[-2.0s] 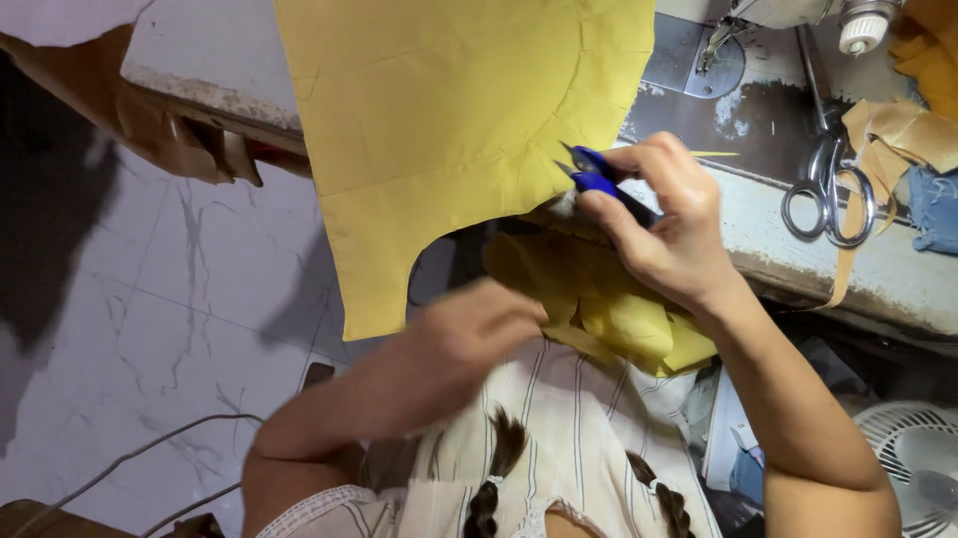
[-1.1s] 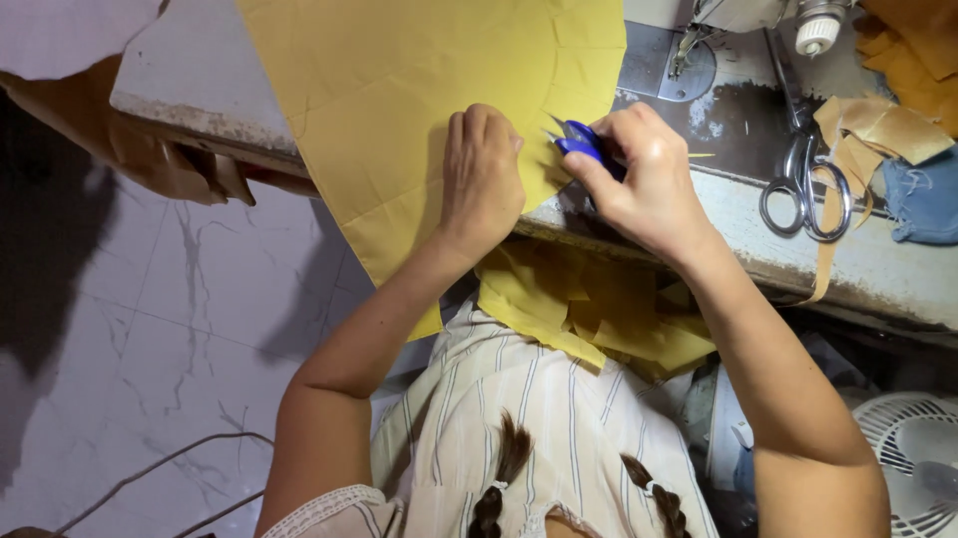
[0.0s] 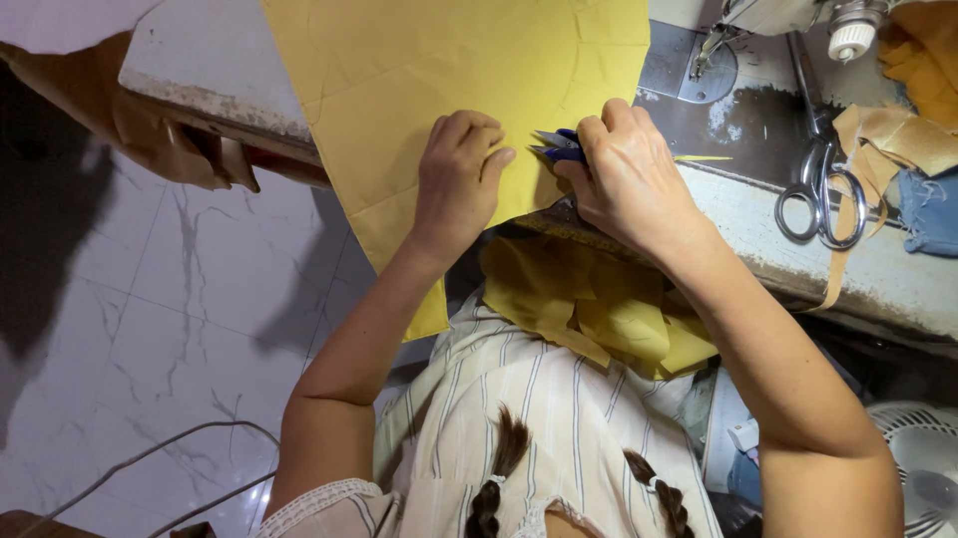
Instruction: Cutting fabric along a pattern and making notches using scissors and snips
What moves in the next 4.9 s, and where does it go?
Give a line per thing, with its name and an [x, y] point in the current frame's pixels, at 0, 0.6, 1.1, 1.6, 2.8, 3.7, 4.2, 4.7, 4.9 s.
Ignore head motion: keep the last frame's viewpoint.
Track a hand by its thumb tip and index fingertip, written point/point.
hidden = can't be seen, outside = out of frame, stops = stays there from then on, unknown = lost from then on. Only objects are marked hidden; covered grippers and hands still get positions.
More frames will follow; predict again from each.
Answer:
yellow fabric panel with white marked backing: [442, 90] [438, 89] [426, 110] [426, 110] [426, 110] [472, 102] [417, 25] [410, 74] [402, 62]
blue thread snips: [563, 146] [542, 154] [579, 114] [578, 147] [577, 153] [581, 161] [596, 161] stops
left hand: [506, 152]/[499, 144] [495, 137]/[490, 157] [639, 307]/[637, 317] [418, 190]/[431, 165] [469, 253]/[489, 224] [347, 168]/[332, 158] [338, 4]/outside outside [209, 58]/outside
right hand: [567, 164]/[598, 153] [554, 172]/[573, 158] [574, 134]/[601, 111] [574, 156]/[595, 134] [568, 168]/[593, 139] [569, 175]/[595, 143] [581, 169]/[606, 139] [589, 174]/[602, 145] [581, 175]/[607, 146]

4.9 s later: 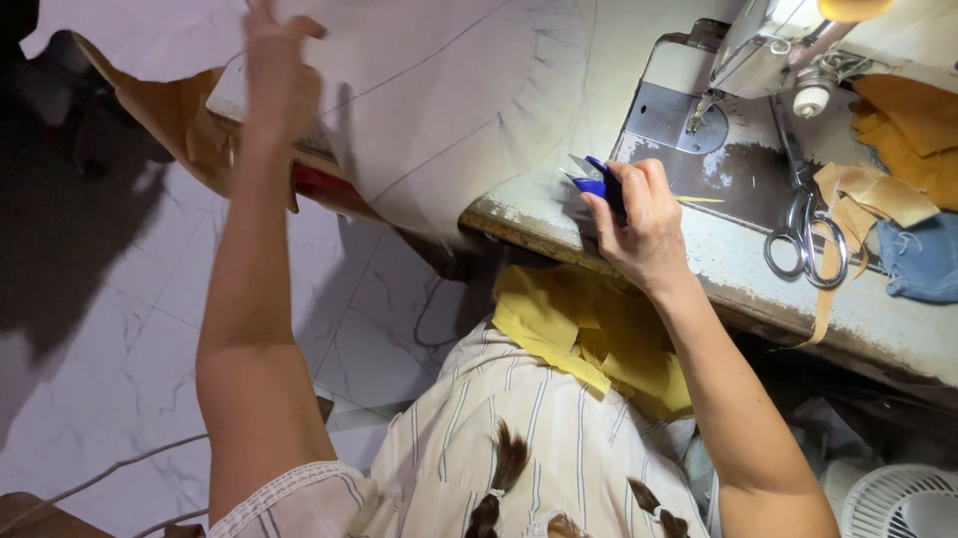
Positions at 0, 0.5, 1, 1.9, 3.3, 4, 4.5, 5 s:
yellow fabric panel with white marked backing: [442, 97] [498, 109] [438, 117] [454, 131] [447, 125] stops
blue thread snips: [600, 182] [626, 168] [650, 157] [634, 162] [643, 134] [636, 176] [632, 190] [624, 180]
left hand: [285, 82]/[325, 37] [467, 126]/[512, 87] [542, 135]/[545, 83] [592, 161]/[584, 145] [568, 136]/[566, 143] [578, 152]/[572, 159] [583, 177]/[578, 180] [581, 175]/[575, 181]
right hand: [589, 191]/[613, 167] [611, 173]/[641, 154] [637, 159]/[660, 147] [625, 166]/[652, 153] [630, 141]/[664, 131] [622, 183]/[657, 177] [623, 203]/[652, 187] [609, 187]/[640, 176]

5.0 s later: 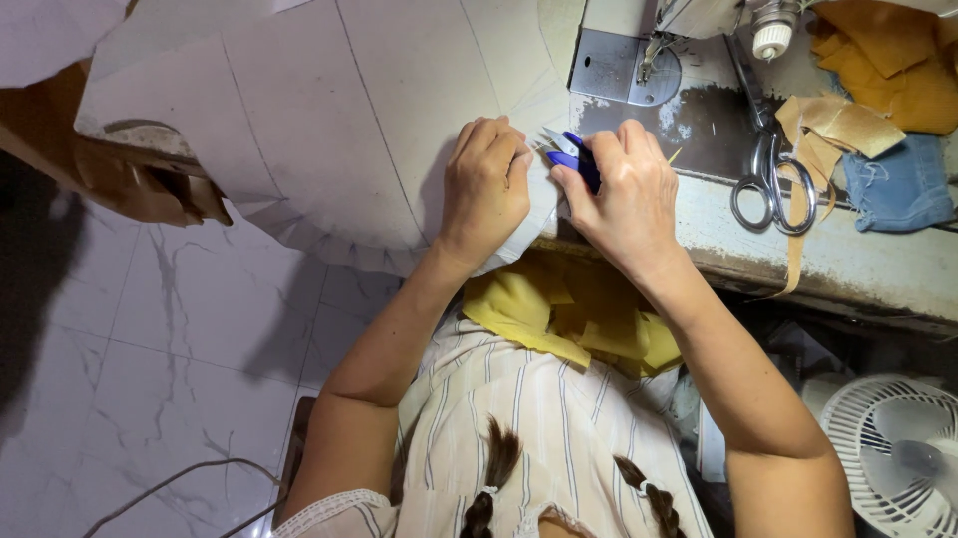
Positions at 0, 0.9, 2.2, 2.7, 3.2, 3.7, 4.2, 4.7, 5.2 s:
yellow fabric panel with white marked backing: [359, 120] [351, 120] [350, 131] [350, 128] [349, 129] [350, 135] [351, 145] [361, 136] [388, 131]
blue thread snips: [572, 157] [571, 181] [566, 203] [556, 194] [575, 186] [555, 202] [521, 195] [594, 152] [592, 195]
left hand: [525, 154]/[519, 163] [515, 145]/[507, 155] [522, 186]/[516, 187] [521, 184]/[515, 183] [513, 183]/[508, 187] [499, 172]/[492, 176] [497, 175]/[490, 181] [507, 192]/[508, 200] [546, 182]/[540, 181]
right hand: [557, 167]/[589, 150] [559, 197]/[591, 178] [560, 217]/[591, 203] [552, 212]/[581, 197] [563, 197]/[595, 187] [546, 214]/[577, 202] [519, 209]/[546, 204] [582, 162]/[620, 159] [584, 211]/[615, 196]

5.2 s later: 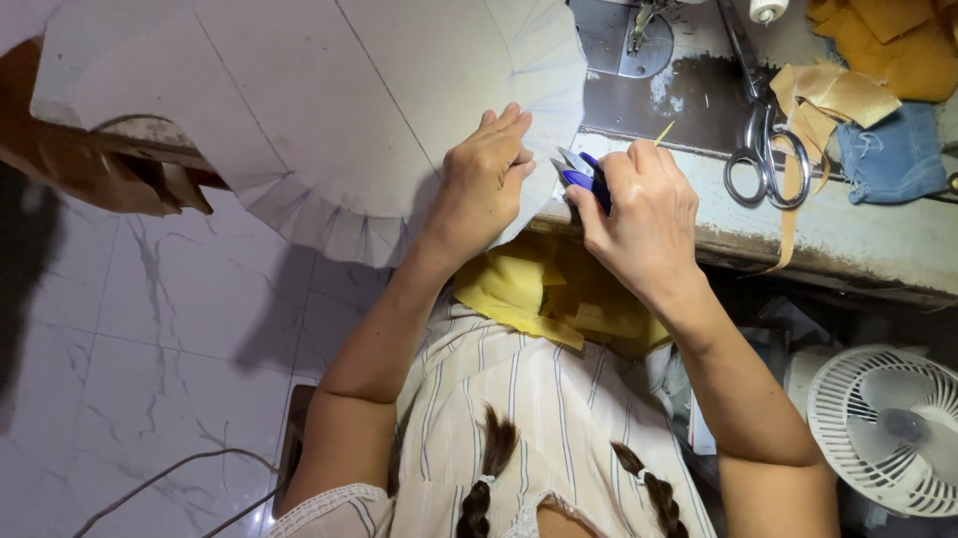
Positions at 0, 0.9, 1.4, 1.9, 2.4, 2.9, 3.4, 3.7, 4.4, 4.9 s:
blue thread snips: [582, 175] [561, 167] [585, 161] [531, 189] [557, 166] [581, 127] [572, 216] [559, 213] [554, 206] [555, 223]
left hand: [534, 162]/[528, 161] [535, 159]/[527, 158] [529, 157]/[520, 163] [505, 147]/[506, 148] [483, 180]/[478, 189] [479, 186]/[501, 197] [497, 177]/[493, 184] [506, 180]/[497, 186] [513, 188]/[504, 190] [480, 160]/[482, 172]
right hand: [574, 191]/[606, 175] [555, 186]/[583, 172] [575, 176]/[607, 164] [517, 202]/[559, 195] [548, 181]/[590, 179] [573, 140]/[612, 138] [564, 232]/[591, 217] [553, 225]/[580, 213] [541, 214]/[572, 202] [540, 233]/[571, 221]

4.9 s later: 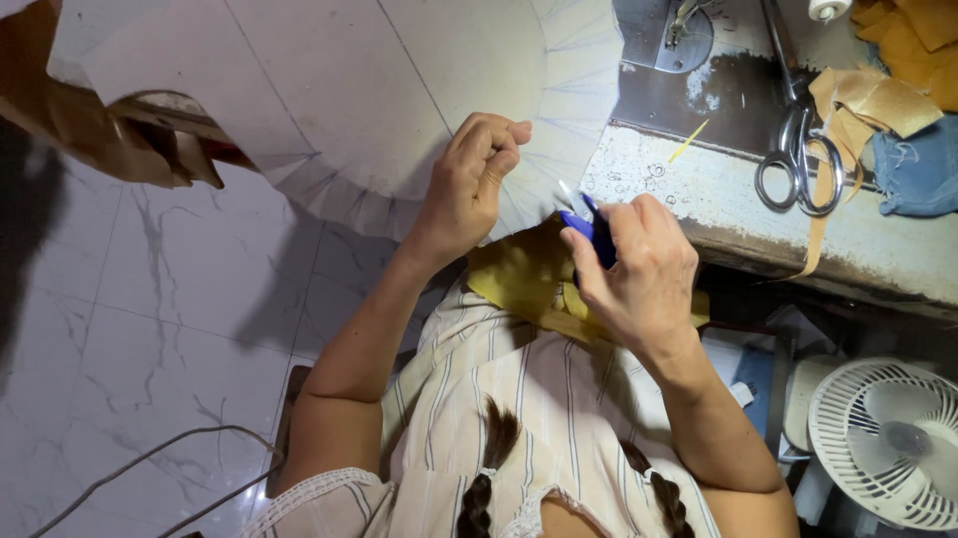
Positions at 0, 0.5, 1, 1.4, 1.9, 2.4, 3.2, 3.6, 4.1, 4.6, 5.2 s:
yellow fabric panel with white marked backing: [397, 90] [396, 90] [396, 95] [391, 99] [412, 95] [412, 95] [432, 94] stops
blue thread snips: [585, 220] [566, 197] [581, 204] [579, 203] [684, 194] [679, 213] [615, 164] [614, 162] [614, 161] [609, 156] [590, 154]
left hand: [515, 150]/[514, 163] [538, 176]/[528, 178] [516, 152]/[501, 154] [507, 160]/[495, 166] [554, 185]/[563, 200] [590, 262]/[582, 284] [577, 161]/[582, 131] [577, 155]/[575, 129] [577, 152]/[573, 127] [575, 144]/[571, 135] [550, 131]/[551, 129]
right hand: [569, 229]/[601, 219] [556, 209]/[586, 200] [563, 212]/[598, 199] [564, 216]/[596, 204] [669, 203]/[703, 187] [667, 224]/[695, 213] [601, 181]/[639, 173] [603, 177]/[638, 166] [602, 175]/[636, 167] [592, 166]/[631, 158] [580, 163]/[619, 174]

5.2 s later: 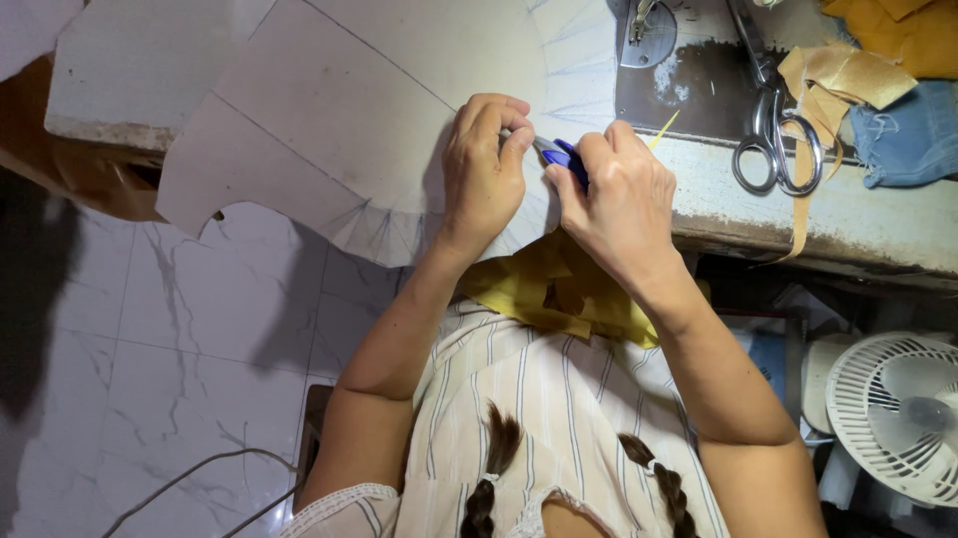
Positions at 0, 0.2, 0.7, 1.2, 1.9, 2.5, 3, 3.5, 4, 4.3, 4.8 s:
blue thread snips: [561, 155] [579, 155] [618, 181] [582, 209] [623, 194] [611, 183] [558, 201] [578, 182] [647, 191] [657, 199] [638, 194]
left hand: [520, 137]/[519, 135] [514, 144]/[513, 150] [529, 171]/[531, 164] [509, 141]/[503, 158] [517, 146]/[512, 161] [526, 154]/[521, 172] [515, 148]/[513, 164] [507, 146]/[507, 161] [605, 334]/[608, 339] [458, 209]/[498, 186] [504, 144]/[483, 99]
right hand: [552, 165]/[592, 173] [571, 161]/[602, 169] [602, 194]/[636, 173] [567, 218]/[597, 204] [607, 204]/[643, 188] [599, 195]/[632, 185] [550, 211]/[580, 200] [569, 191]/[602, 194] [633, 198]/[667, 188] [642, 207]/[677, 195] [621, 204]/[653, 187]

